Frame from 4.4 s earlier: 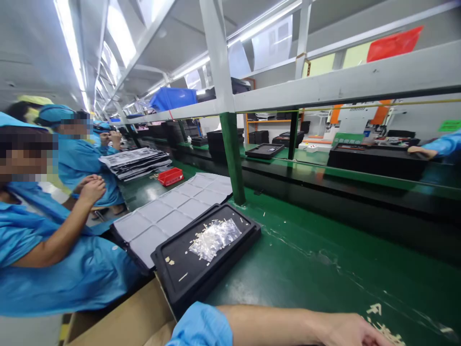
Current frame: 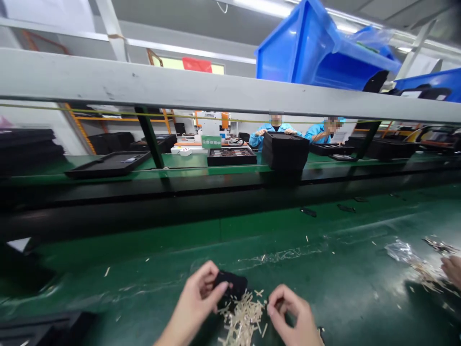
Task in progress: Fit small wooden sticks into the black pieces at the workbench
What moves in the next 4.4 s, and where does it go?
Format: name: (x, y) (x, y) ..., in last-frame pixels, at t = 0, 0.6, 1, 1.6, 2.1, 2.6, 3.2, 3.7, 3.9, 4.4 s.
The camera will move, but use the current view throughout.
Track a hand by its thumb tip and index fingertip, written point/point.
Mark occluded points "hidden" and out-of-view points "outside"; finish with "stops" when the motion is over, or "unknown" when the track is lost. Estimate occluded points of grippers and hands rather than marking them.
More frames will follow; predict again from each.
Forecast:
flat black plastic piece: (230, 284) outside outside outside outside outside outside outside outside outside
left hand: (229, 278)/(216, 282) (246, 336)/(239, 332) (248, 337)/(242, 336) (248, 340)/(243, 338) (248, 340)/(242, 337) (248, 339)/(243, 337) (246, 337)/(241, 335) (247, 338)/(241, 337) (247, 338)/(240, 339) (251, 345)/(247, 321)
right hand: (266, 307)/(269, 313) (256, 315)/(262, 326) (253, 320)/(261, 328) (251, 321)/(260, 329) (251, 319)/(259, 328) (251, 318)/(259, 328) (250, 318)/(258, 326) (251, 316)/(257, 321) (247, 327)/(259, 328) (251, 337)/(261, 333)

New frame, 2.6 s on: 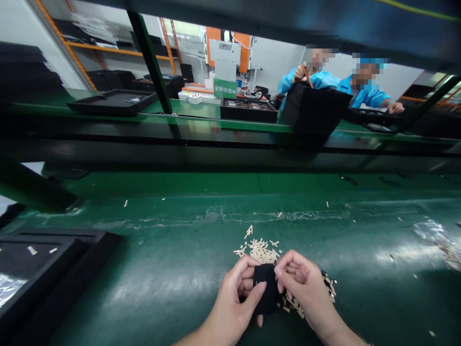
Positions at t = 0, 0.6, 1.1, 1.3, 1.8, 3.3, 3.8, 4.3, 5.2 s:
left hand: (271, 282)/(264, 278) (271, 281)/(262, 277) (271, 282)/(262, 278) (272, 282)/(261, 280) (274, 287)/(267, 267) (260, 295)/(272, 261) (258, 293)/(272, 258) (259, 297)/(275, 260) (270, 302)/(269, 254)
right hand: (273, 265)/(278, 273) (272, 265)/(277, 272) (276, 265)/(278, 268) (271, 272)/(279, 274) (276, 281)/(282, 279) (272, 305)/(275, 296) (273, 300)/(274, 291) (277, 306)/(276, 291) (270, 287)/(275, 284)

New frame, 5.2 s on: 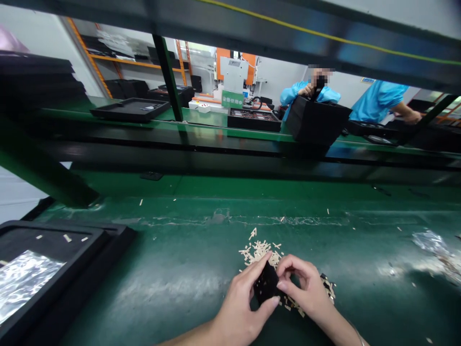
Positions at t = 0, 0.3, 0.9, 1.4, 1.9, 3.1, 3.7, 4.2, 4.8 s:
flat black plastic piece: (266, 284) (262, 281) (265, 283) (272, 285) (274, 282) (273, 283) (267, 185) stops
left hand: (273, 298)/(272, 253) (271, 290)/(270, 251) (268, 291)/(272, 255) (280, 300)/(276, 258) (277, 301)/(277, 263) (270, 284)/(275, 253) (240, 179)/(237, 174) (255, 199)/(257, 192) (262, 224)/(268, 210)
right hand: (273, 282)/(278, 281) (274, 278)/(279, 282) (277, 268)/(283, 285) (275, 282)/(283, 290) (277, 290)/(286, 298) (278, 263)/(282, 278) (287, 252)/(287, 263) (284, 260)/(283, 269) (314, 288)/(303, 286)

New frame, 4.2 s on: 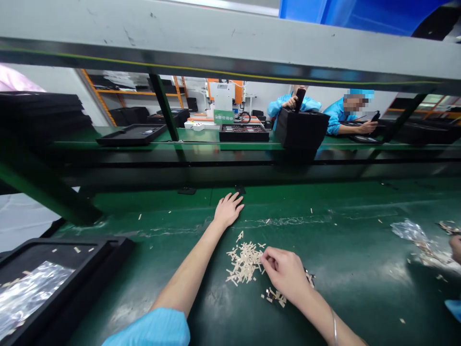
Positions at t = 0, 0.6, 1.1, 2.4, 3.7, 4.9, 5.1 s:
left hand: (243, 205)/(245, 199) (246, 226)/(251, 213) (256, 265)/(264, 249) (255, 254)/(256, 271) (258, 258)/(262, 266) (254, 252)/(260, 260) (255, 253)/(261, 265)
right hand: (266, 257)/(265, 266) (295, 281)/(285, 280) (294, 277)/(285, 275) (259, 263)/(259, 268) (264, 261)/(258, 261) (273, 246)/(270, 246) (267, 257)/(259, 253)

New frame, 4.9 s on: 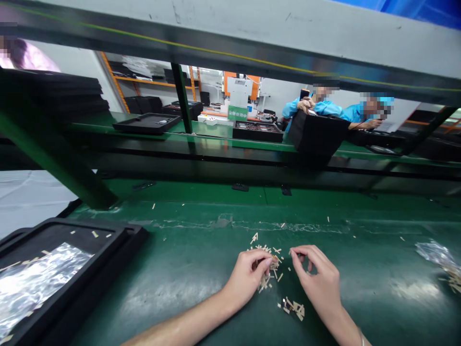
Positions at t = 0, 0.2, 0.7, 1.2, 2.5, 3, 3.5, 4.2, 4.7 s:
flat black plastic piece: (144, 185) (144, 185) (144, 185) (144, 185) (173, 184) (173, 185) (262, 263) (266, 265) (267, 267)
small wooden stick: (276, 259) (277, 260) (277, 264) (274, 266) (279, 268) (278, 267) (286, 264) (279, 266) (279, 267)
left hand: (272, 258)/(278, 267) (273, 260)/(279, 272) (273, 265)/(276, 277) (273, 261)/(269, 273) (178, 190)/(169, 179) (178, 184)/(173, 182) (265, 250)/(256, 253) (275, 276)/(265, 268) (273, 279)/(266, 270)
right hand: (294, 254)/(290, 254) (287, 265)/(279, 260) (286, 266)/(281, 266) (282, 272)/(275, 268) (282, 271)/(283, 273) (283, 268)/(283, 273) (289, 265)/(290, 271) (280, 264)/(283, 271) (279, 266)/(282, 272)

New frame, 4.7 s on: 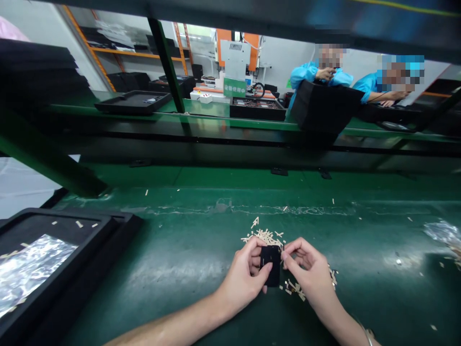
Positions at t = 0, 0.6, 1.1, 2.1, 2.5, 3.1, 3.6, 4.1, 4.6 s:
left hand: (276, 264)/(269, 255) (275, 263)/(268, 254) (278, 262)/(268, 253) (276, 257)/(264, 248) (279, 264)/(270, 253) (281, 281)/(276, 242) (270, 269)/(278, 245) (264, 263)/(282, 246) (274, 274)/(274, 239)
right hand: (282, 251)/(285, 257) (279, 249)/(284, 256) (279, 249)/(283, 256) (285, 242)/(282, 243) (280, 252)/(285, 256) (280, 261)/(283, 266) (278, 267)/(282, 268) (277, 270)/(282, 271) (279, 261)/(281, 259)

